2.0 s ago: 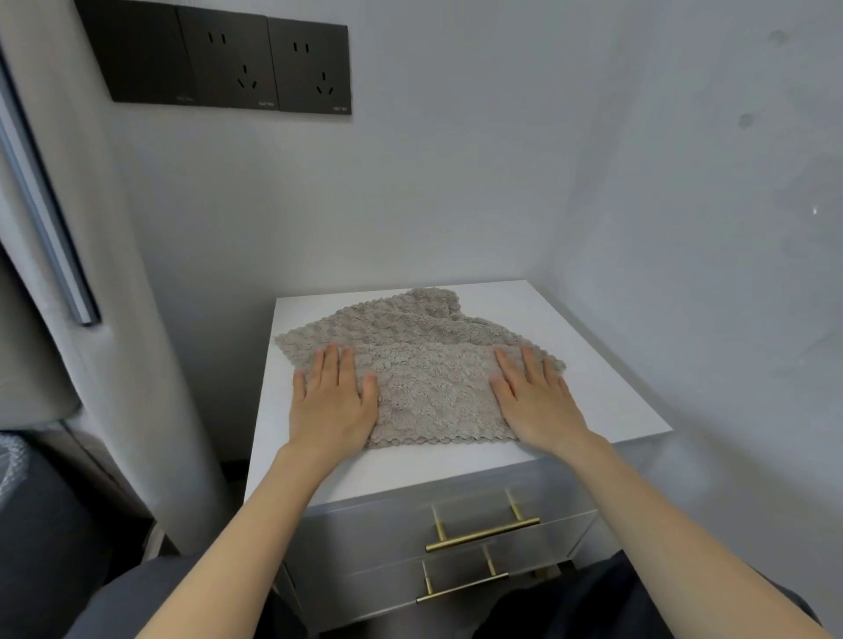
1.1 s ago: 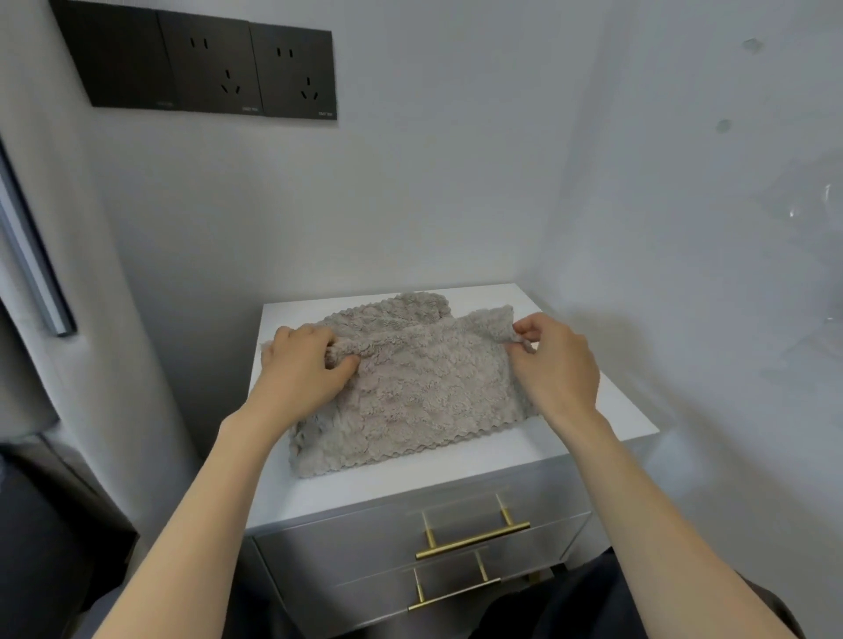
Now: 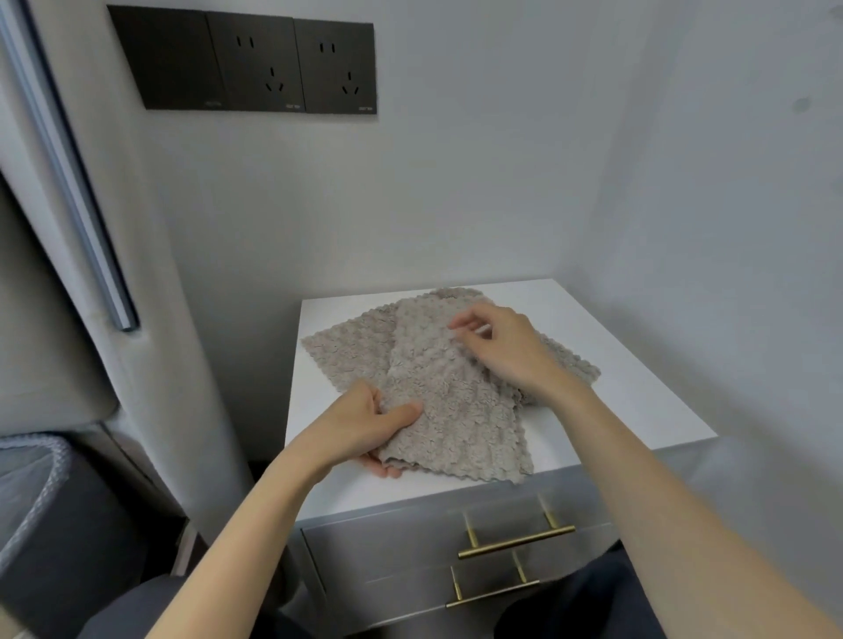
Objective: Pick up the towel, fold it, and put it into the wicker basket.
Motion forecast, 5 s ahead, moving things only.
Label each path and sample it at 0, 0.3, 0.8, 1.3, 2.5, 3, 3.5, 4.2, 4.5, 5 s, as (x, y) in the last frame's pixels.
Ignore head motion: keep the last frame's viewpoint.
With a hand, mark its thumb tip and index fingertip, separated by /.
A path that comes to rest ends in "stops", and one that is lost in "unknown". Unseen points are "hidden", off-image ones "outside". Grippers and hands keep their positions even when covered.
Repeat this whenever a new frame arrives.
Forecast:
left hand: (429, 406)/(406, 419) (438, 477)/(402, 380) (413, 455)/(422, 378) (409, 461)/(431, 428) (406, 428)/(401, 426) (443, 447)/(416, 426) (409, 427)/(409, 419) (420, 451)/(429, 418) (403, 423)/(415, 413) (407, 404)/(405, 396)
right hand: (458, 330)/(446, 328) (507, 381)/(529, 421) (484, 413)/(519, 436) (505, 419)/(535, 424) (515, 417)/(513, 428) (515, 417)/(516, 421) (520, 426)/(497, 413) (498, 451)/(481, 416) (521, 420)/(500, 405) (514, 398)/(524, 392)

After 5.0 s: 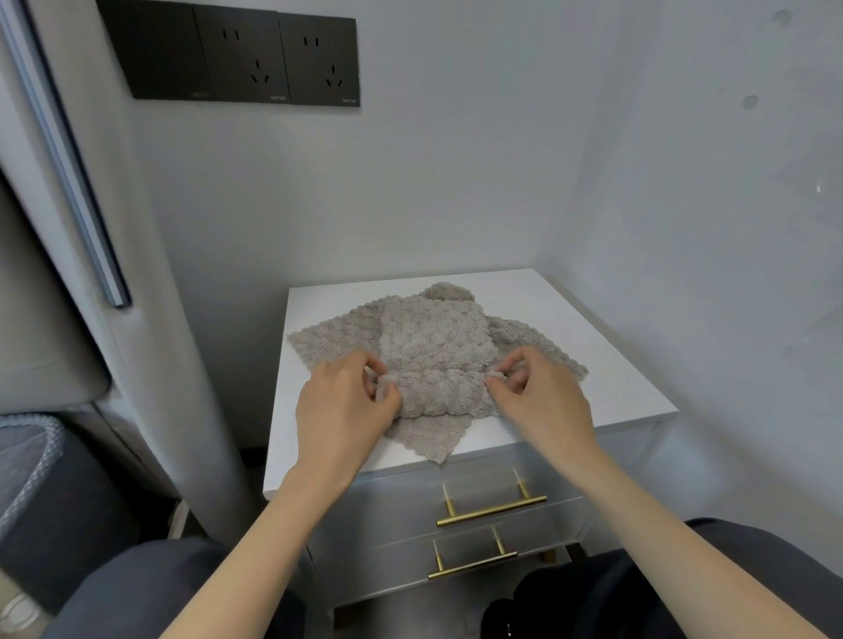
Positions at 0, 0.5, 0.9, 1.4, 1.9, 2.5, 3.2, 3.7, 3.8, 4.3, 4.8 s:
gray textured towel: (437, 362) (435, 362) (435, 360) (440, 352) (442, 349) (436, 347) (438, 351) (439, 359) (437, 360) (433, 362) (434, 340)
left hand: (388, 381)/(387, 374) (400, 419)/(420, 400) (394, 407)/(405, 366) (392, 356)/(377, 384) (401, 356)/(416, 348) (406, 377)/(417, 340) (388, 349)/(379, 376) (392, 353)/(408, 340) (397, 358)/(416, 349) (404, 380)/(413, 337) (397, 340)/(384, 357)
right hand: (489, 376)/(499, 370) (467, 412)/(449, 390) (480, 407)/(470, 368) (490, 350)/(494, 350) (490, 344)/(486, 333) (465, 377)/(455, 338) (487, 343)/(486, 353) (483, 353)/(463, 333) (478, 371)/(448, 351) (465, 378)/(453, 335) (469, 338)/(482, 355)

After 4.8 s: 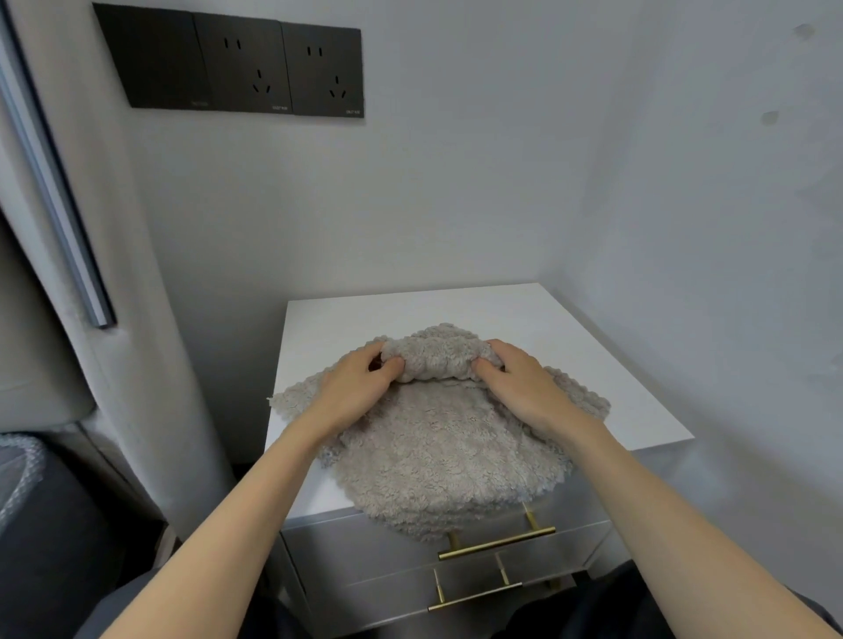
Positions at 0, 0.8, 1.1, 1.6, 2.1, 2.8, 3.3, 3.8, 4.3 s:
gray textured towel: (437, 360) (437, 347) (458, 313) (688, 408) outside hidden outside outside outside
left hand: (399, 359)/(385, 378) (396, 337)/(407, 323) (417, 302)/(418, 285) (584, 322)/(585, 328) (842, 571)/(831, 581) outside outside outside outside
right hand: (474, 358)/(488, 376) (466, 361)/(468, 338) (487, 319)/(493, 301) (671, 401)/(661, 382) outside outside outside outside outside

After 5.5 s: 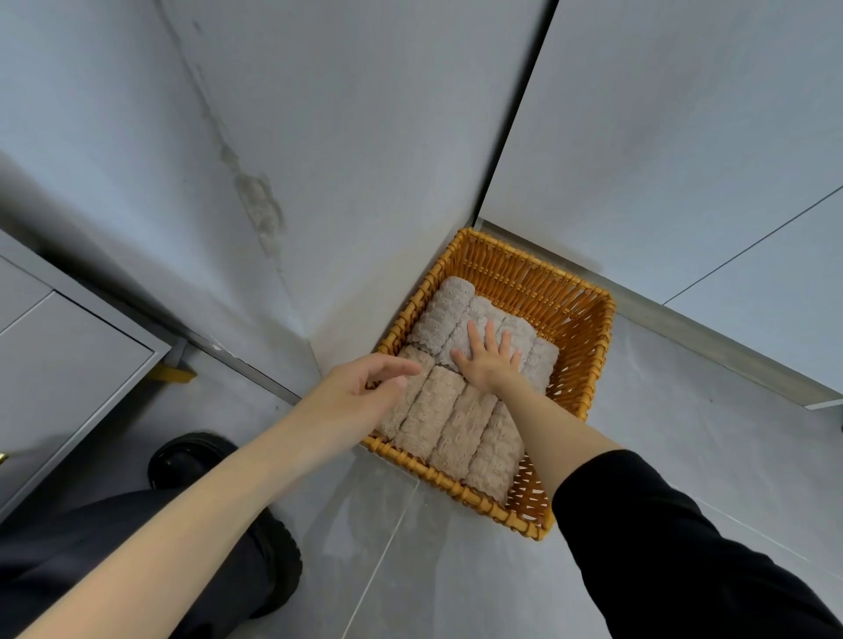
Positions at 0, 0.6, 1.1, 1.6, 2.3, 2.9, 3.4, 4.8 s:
left hand: (410, 375)/(433, 366) (369, 369)/(396, 357) outside unknown
right hand: (453, 349)/(472, 323) (442, 341)/(431, 329) outside unknown

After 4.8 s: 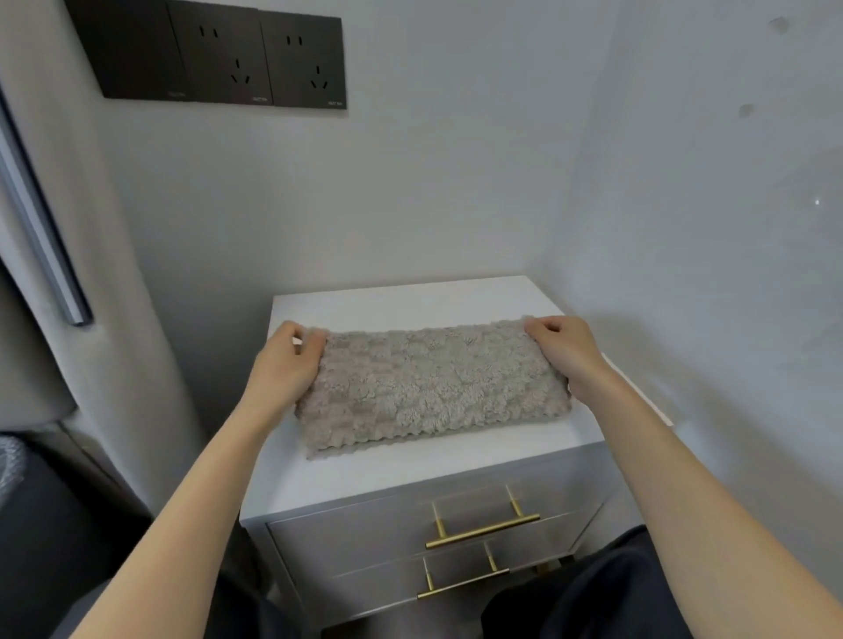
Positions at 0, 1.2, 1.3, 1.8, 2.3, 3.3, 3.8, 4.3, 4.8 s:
gray textured towel: (432, 382) (439, 388) (440, 388) (443, 392) (415, 366) (404, 360) (404, 357) stops
left hand: (322, 325)/(317, 343) (343, 363)/(319, 385) (346, 365)/(317, 373) (363, 350)/(347, 344) (380, 386)/(354, 396) (389, 444)/(394, 408) (390, 438)/(382, 399) (373, 386)/(360, 406) (367, 387)/(352, 397)
right hand: (526, 319)/(519, 342) (537, 347)/(547, 352) (539, 347)/(552, 354) (542, 368)/(546, 364) (462, 296)/(451, 278) (441, 432)/(431, 417) (458, 394)/(443, 390) (463, 377)/(461, 382) (468, 375)/(451, 362)

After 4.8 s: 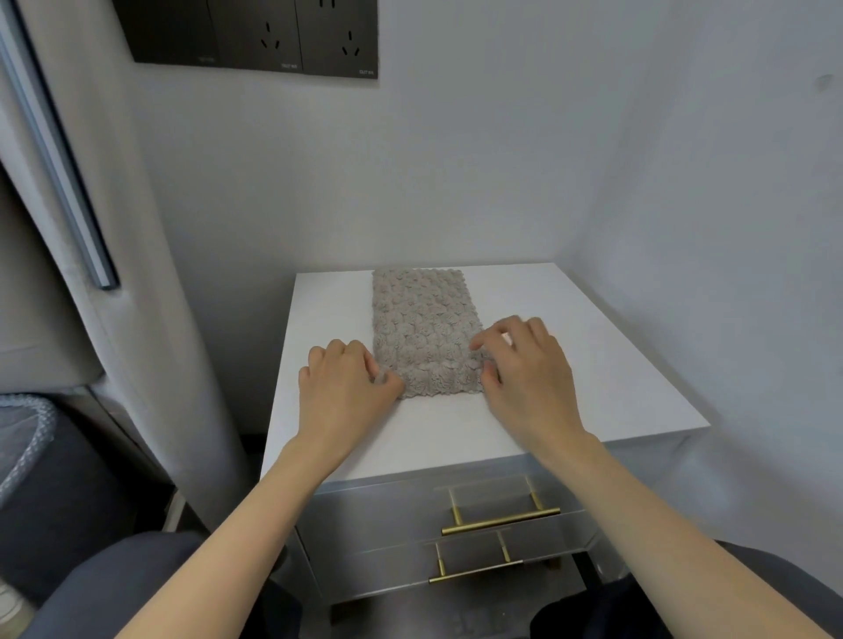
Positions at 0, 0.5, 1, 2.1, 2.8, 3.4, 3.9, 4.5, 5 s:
gray textured towel: (427, 335) (427, 336) (430, 335) (429, 342) (431, 342) (437, 352) stops
left hand: (388, 369)/(373, 378) (386, 371)/(372, 373) (393, 393)/(413, 365) (385, 359)/(398, 354) (387, 369)/(406, 353) (384, 356)/(387, 370) (388, 363)/(398, 357) (383, 378)/(406, 364) (394, 382)/(402, 360)
right hand: (493, 362)/(476, 347) (451, 393)/(423, 362) (489, 381)/(460, 354) (479, 375)/(454, 358) (469, 380)/(452, 352) (491, 359)/(488, 360) (497, 364)/(487, 349) (472, 403)/(455, 370) (495, 389)/(467, 358)

